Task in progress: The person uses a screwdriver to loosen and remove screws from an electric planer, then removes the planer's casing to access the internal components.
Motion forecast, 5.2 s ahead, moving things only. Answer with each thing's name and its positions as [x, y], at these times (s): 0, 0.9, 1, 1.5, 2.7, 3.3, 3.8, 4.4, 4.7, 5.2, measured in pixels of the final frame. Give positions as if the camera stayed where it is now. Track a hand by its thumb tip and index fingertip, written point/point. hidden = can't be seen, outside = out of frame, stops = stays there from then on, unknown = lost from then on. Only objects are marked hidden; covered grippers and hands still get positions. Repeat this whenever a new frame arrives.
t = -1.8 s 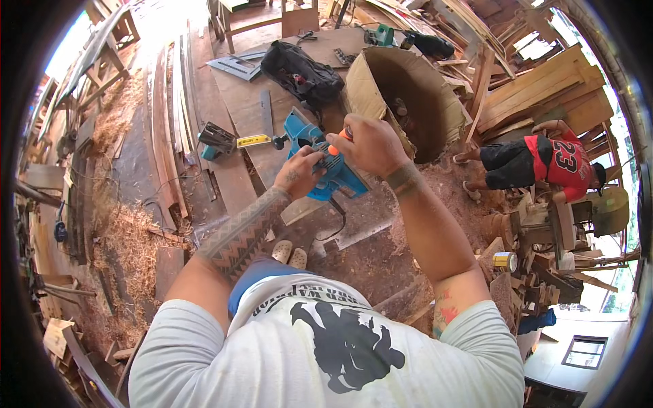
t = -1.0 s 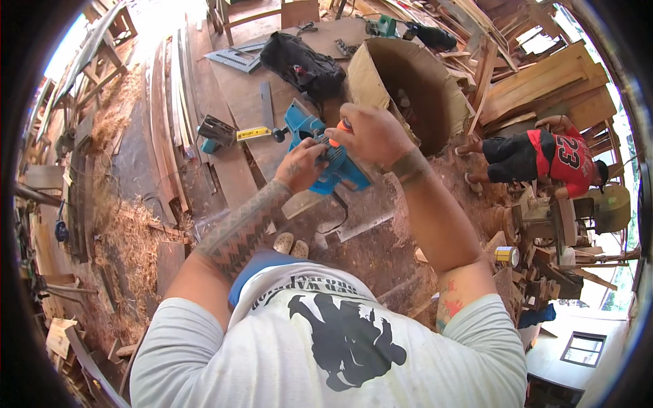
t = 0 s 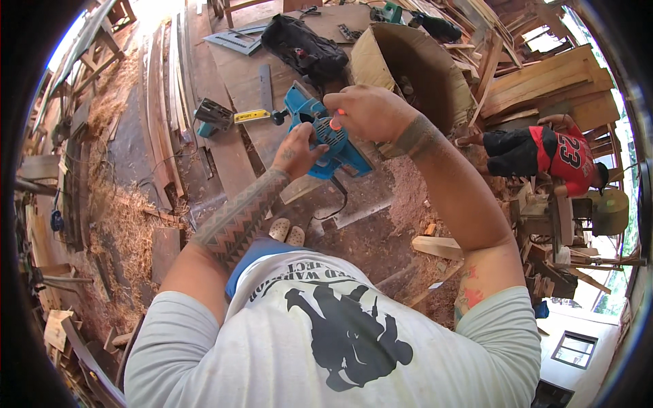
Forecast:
orange and black screwdriver: [337, 120] [336, 116] [336, 120] [336, 120] [340, 115] [342, 115] [357, 114] [337, 157] [332, 153] [343, 151]
blue electric planer: [321, 139] [324, 140] [322, 140] [321, 139] [325, 140] [321, 137] [317, 122] [314, 114] [323, 116] [316, 112]
left hand: [326, 149]/[311, 139] [314, 155]/[314, 133] [313, 159]/[312, 132] [313, 160]/[314, 132] [326, 139]/[328, 129] [323, 139]/[323, 136] [328, 147]/[330, 142] [322, 157]/[328, 146] stops
right hand: [336, 120]/[339, 107] [338, 111]/[336, 102] [338, 125]/[332, 115] [338, 130]/[338, 115] [331, 118]/[337, 102] [352, 113]/[359, 105] [354, 104]/[365, 91] [327, 149]/[335, 119] [347, 145]/[348, 134] [369, 133]/[376, 125]

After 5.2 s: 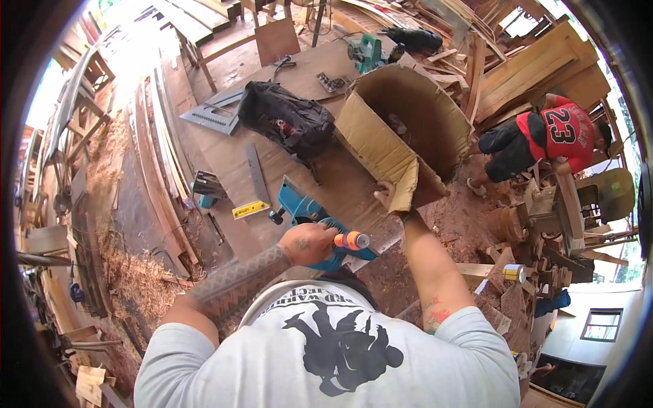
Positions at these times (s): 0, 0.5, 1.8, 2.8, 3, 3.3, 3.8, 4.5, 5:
orange and black screwdriver: [349, 241] [359, 237] [375, 224] [358, 222] [350, 226] [344, 228] [352, 219] [359, 223] [352, 220]
blue vented planer cover: hidden hidden [327, 235] [340, 239] [341, 238] [337, 237] [330, 237] stops
left hand: [329, 246]/[333, 240] [335, 245]/[334, 237] [268, 177]/[265, 177] [338, 242]/[343, 225] [338, 239]/[342, 222] [342, 235]/[347, 221] [351, 233]/[359, 218] stops
right hand: [372, 193]/[378, 181] [366, 237]/[350, 216] [380, 232]/[380, 216] [345, 223]/[371, 221] [345, 233]/[355, 221] [348, 237]/[345, 221] [355, 231]/[351, 222] [351, 231]/[356, 216] [337, 230]/[346, 212]

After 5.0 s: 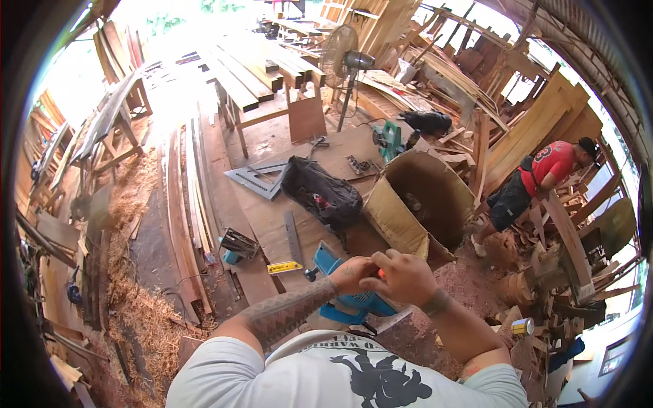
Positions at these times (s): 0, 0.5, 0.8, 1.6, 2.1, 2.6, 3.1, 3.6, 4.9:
orange and black screwdriver: [381, 273] [376, 276] [374, 279] [419, 236] [353, 268] [342, 268] [340, 268] [332, 272] [340, 261]
left hand: [379, 289]/[383, 277] [362, 289]/[370, 283] [360, 288]/[371, 281] [333, 236]/[332, 230] [304, 247]/[302, 244] [329, 283]/[333, 275] [331, 283]/[332, 278] [336, 280]/[341, 264] [342, 274]/[339, 258]
right hand: [369, 282]/[376, 268] [372, 282]/[373, 269] [369, 283]/[371, 272] [425, 240]/[433, 231] [359, 269]/[359, 256] [344, 269]/[348, 257] [331, 272]/[345, 262] [337, 282]/[327, 272] [337, 270]/[337, 251]

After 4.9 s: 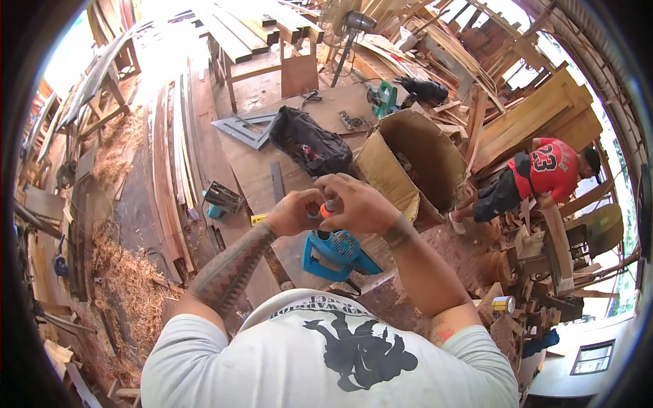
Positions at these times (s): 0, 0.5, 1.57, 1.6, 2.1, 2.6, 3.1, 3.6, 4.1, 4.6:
orange and black screwdriver: [328, 209] [318, 201] [335, 195] [335, 195] [337, 204] [375, 206] [373, 217] [360, 230] [351, 233] [351, 233]
blue electric planer: [333, 246] [333, 246] [333, 246] [333, 246] [333, 246] [315, 254] [313, 254] [309, 255] [310, 253] [312, 248]
blue vented planer cover: [344, 245] [344, 245] [344, 245] [344, 245] [344, 245] [321, 272] [320, 271] [316, 273] [317, 272] [329, 267]
left hand: [328, 226]/[325, 209] [333, 220]/[330, 204] [333, 217]/[338, 203] [334, 217]/[339, 203] [339, 221]/[337, 205] [295, 264]/[289, 254] [290, 260]/[282, 256] [284, 257]/[280, 259] [266, 251]/[269, 264] [265, 208]/[272, 217]
right hand: [323, 219]/[325, 199] [320, 207]/[333, 196] [337, 203]/[338, 182] [338, 201]/[341, 181] [339, 206]/[345, 196] [401, 184]/[393, 176] [381, 191]/[375, 188] [376, 228]/[377, 233] [340, 262]/[355, 239] [331, 283]/[341, 241]

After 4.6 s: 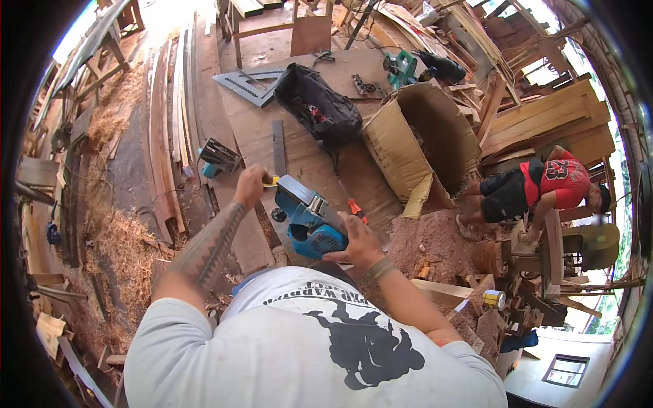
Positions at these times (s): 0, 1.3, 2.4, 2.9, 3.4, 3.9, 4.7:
orange and black screwdriver: [355, 208] [355, 208] [365, 207] [375, 205] [370, 201] [394, 233] [375, 259]
blue electric planer: [310, 218] [317, 227] [317, 217] [323, 214] [323, 213] [319, 213] [303, 210]
blue vented planer cover: [326, 241] [370, 192] stops
left hand: [263, 171]/[269, 181] [301, 243]/[299, 235] [297, 226]/[294, 213] [296, 240]/[295, 214] [292, 241]/[288, 229] [291, 240]/[288, 242] [284, 230]/[277, 241]
right hand: [327, 258]/[342, 213] [366, 203]/[382, 188] [361, 219]/[366, 214] [378, 215]/[387, 208] [359, 207]/[365, 205] [386, 238]/[393, 233] [365, 260]/[368, 256]

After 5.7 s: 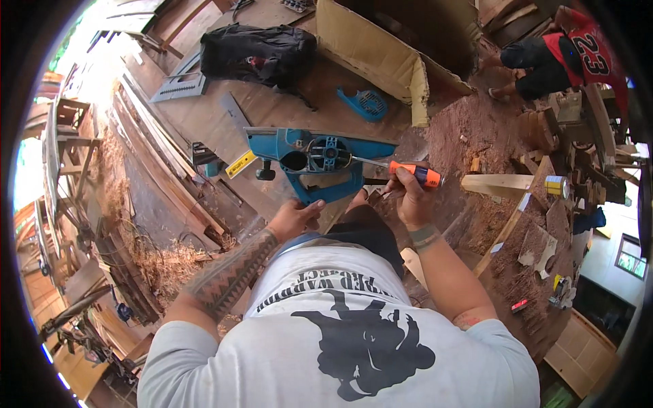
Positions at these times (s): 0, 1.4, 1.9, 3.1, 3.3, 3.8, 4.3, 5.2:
orange and black screwdriver: [404, 170] [414, 164] [375, 147] [333, 142] [345, 131] [343, 132] [346, 77] [405, 157]
left hand: [321, 201]/[316, 217] [326, 200]/[322, 211] [327, 199]/[322, 214] [329, 197]/[325, 214] [330, 198]/[325, 213] [330, 198]/[325, 213] [328, 199]/[323, 213] [314, 230]/[313, 234]
right hand: [402, 170]/[401, 166] [402, 164]/[405, 162] [356, 152]/[366, 146] [314, 146]/[325, 139] [320, 141]/[331, 135] [320, 141]/[333, 135] [331, 90]/[345, 84] [391, 161]/[402, 164]

